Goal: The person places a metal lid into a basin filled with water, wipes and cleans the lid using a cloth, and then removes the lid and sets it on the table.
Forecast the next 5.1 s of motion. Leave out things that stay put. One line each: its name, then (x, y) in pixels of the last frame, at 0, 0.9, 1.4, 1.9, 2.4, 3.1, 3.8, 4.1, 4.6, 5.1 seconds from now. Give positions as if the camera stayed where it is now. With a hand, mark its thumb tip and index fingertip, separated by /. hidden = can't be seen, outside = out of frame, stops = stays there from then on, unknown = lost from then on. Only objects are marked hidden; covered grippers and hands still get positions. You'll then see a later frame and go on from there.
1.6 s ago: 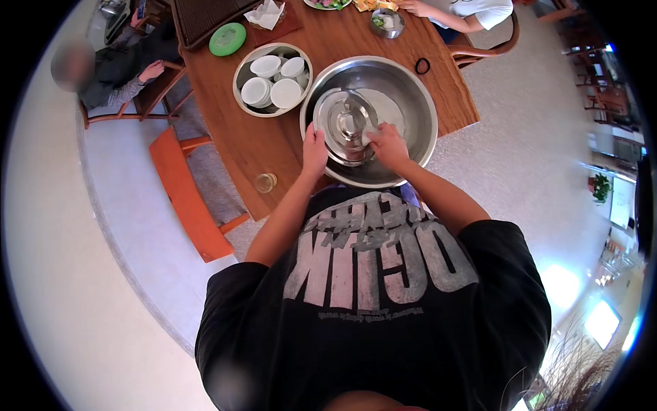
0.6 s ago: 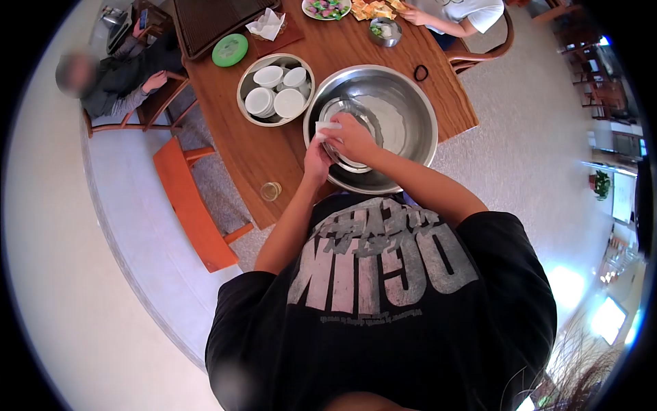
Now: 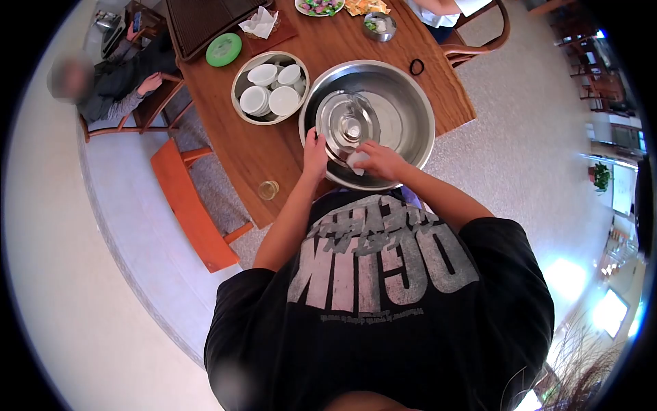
small white cloth: (356, 161) (380, 122) (368, 97) (334, 97) (319, 121) (359, 97) (378, 121) (376, 134) (358, 159) (338, 155)
right hand: (370, 169)/(355, 167) (378, 124)/(383, 118) (365, 101)/(369, 89) (337, 106)/(330, 93) (330, 130)/(318, 122) (360, 99)/(358, 89) (376, 121)/(380, 124) (375, 136)/(378, 136) (359, 149)/(364, 148) (342, 142)/(342, 142)

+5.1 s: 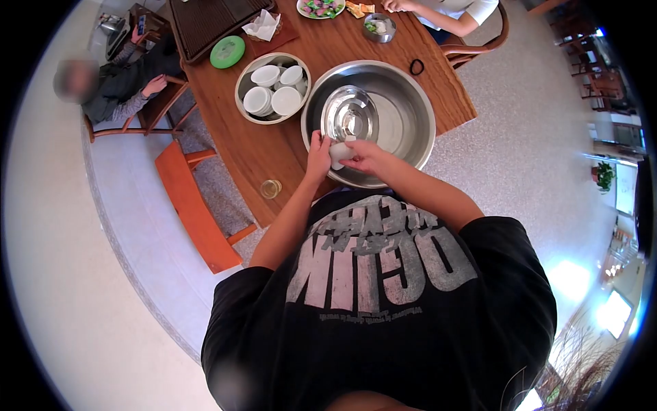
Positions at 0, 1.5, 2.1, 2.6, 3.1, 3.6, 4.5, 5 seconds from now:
round metal lid: (349, 122) (352, 135) (353, 137) (355, 140) (355, 141) (356, 141) (356, 133) (354, 134)
small white cloth: (340, 154) (342, 150) (325, 113) (352, 101) (328, 115) (326, 125) (366, 159) (386, 137)
right hand: (344, 141)/(343, 141) (350, 160)/(340, 154) (330, 117)/(326, 117) (356, 107)/(354, 105) (330, 115)/(326, 112) (335, 138)/(328, 134) (378, 169)/(363, 166) (391, 143)/(387, 135)

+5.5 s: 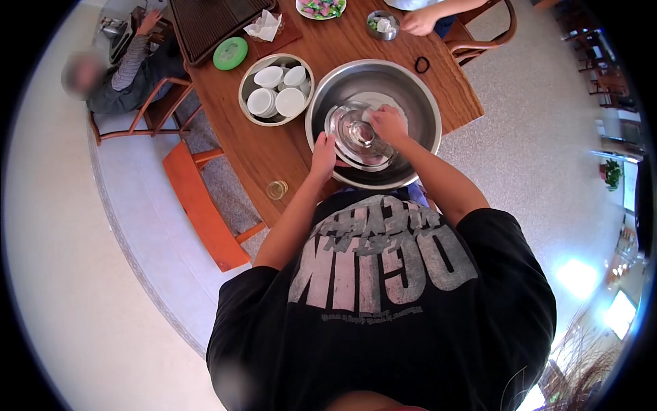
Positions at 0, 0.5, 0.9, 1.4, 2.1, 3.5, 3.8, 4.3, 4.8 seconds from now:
round metal lid: (360, 135) (359, 135) (361, 135) (361, 134) (363, 137) (365, 136) (371, 142) stops
small white cloth: (369, 116) (344, 130) (370, 144) (380, 117) (338, 114) (396, 126) (371, 110) (339, 120) (335, 138)
right hand: (370, 118)/(368, 112) (349, 141)/(341, 132) (376, 154)/(367, 147) (382, 122)/(379, 115) (344, 120)/(335, 114) (396, 128)/(394, 124) (372, 109)/(368, 106) (345, 123)/(337, 121) (348, 144)/(338, 142)

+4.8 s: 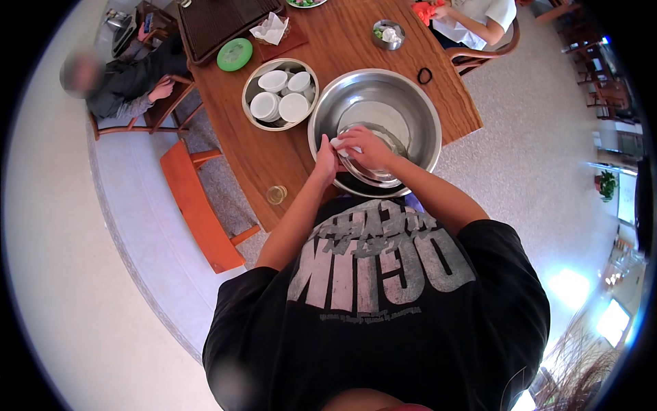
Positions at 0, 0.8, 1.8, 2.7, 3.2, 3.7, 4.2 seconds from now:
round metal lid: (371, 154) (369, 144) (369, 145) (370, 144) (363, 143) (359, 146) (357, 148)
small white cloth: (338, 145) (385, 159) (341, 124) (389, 158) (383, 114) (333, 137) (334, 162)
left hand: (325, 135)/(347, 139) (338, 141)/(345, 142) (337, 139)/(344, 141) (338, 141)/(340, 144) (340, 148)/(339, 147) (334, 147)/(333, 147) (319, 146)/(333, 152)
right hand: (349, 151)/(340, 149) (393, 167)/(387, 165) (348, 131)/(342, 128) (393, 165)/(389, 157) (384, 115)/(386, 111) (339, 139)/(336, 135) (341, 163)/(334, 159)

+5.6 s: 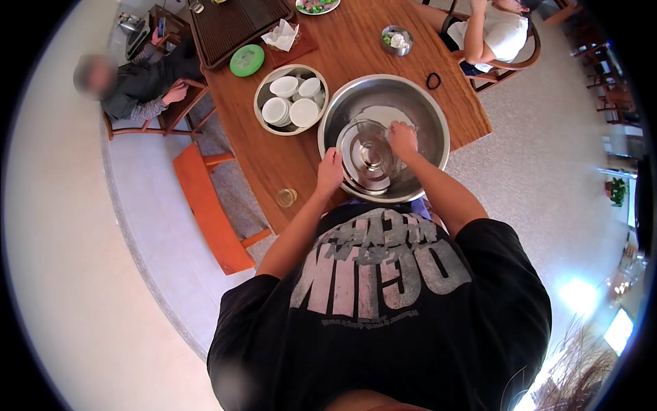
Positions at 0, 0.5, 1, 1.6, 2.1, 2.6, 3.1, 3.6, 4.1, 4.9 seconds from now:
round metal lid: (370, 156) (368, 158) (365, 154) (384, 131) (367, 140) (356, 147) (352, 148) (355, 149) (357, 149) (362, 147)
small white cloth: (390, 134) (353, 132) (367, 162) (436, 136) (386, 132) (363, 139) (346, 155) (356, 135) (358, 136) (388, 133)
left hand: (338, 152)/(338, 152) (336, 152)/(338, 153) (337, 151)/(340, 153) (367, 149)/(371, 141) (347, 158)/(350, 152) (347, 175)/(345, 166) (348, 180)/(338, 166) stops
right hand: (391, 130)/(392, 128) (356, 139)/(353, 134) (370, 165)/(367, 161) (448, 128)/(441, 124) (394, 128)/(389, 125) (362, 147)/(362, 138) (350, 164)/(346, 157) (354, 137)/(354, 130) (357, 144)/(358, 137) (407, 143)/(408, 137)

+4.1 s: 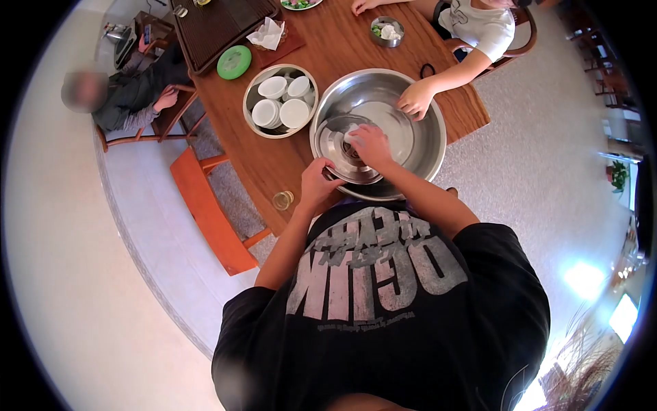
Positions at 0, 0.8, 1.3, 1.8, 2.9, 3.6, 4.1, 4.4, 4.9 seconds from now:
small white cloth: (351, 135) (382, 131) (377, 129) (343, 123) (335, 121) (325, 148) (345, 162) (376, 168) (380, 141)
left hand: (344, 179)/(332, 168) (346, 177)/(333, 165) (347, 178)/(333, 166) (344, 178)/(331, 165) (344, 180)/(333, 167) (345, 172)/(303, 143) (346, 171)/(333, 154) stops
right hand: (351, 143)/(351, 136) (402, 141)/(403, 134) (378, 139)/(379, 120) (347, 127)/(342, 118) (338, 122)/(336, 119) (331, 154)/(324, 149) (356, 174)/(348, 171) (384, 176)/(376, 173) (381, 143)/(379, 141)

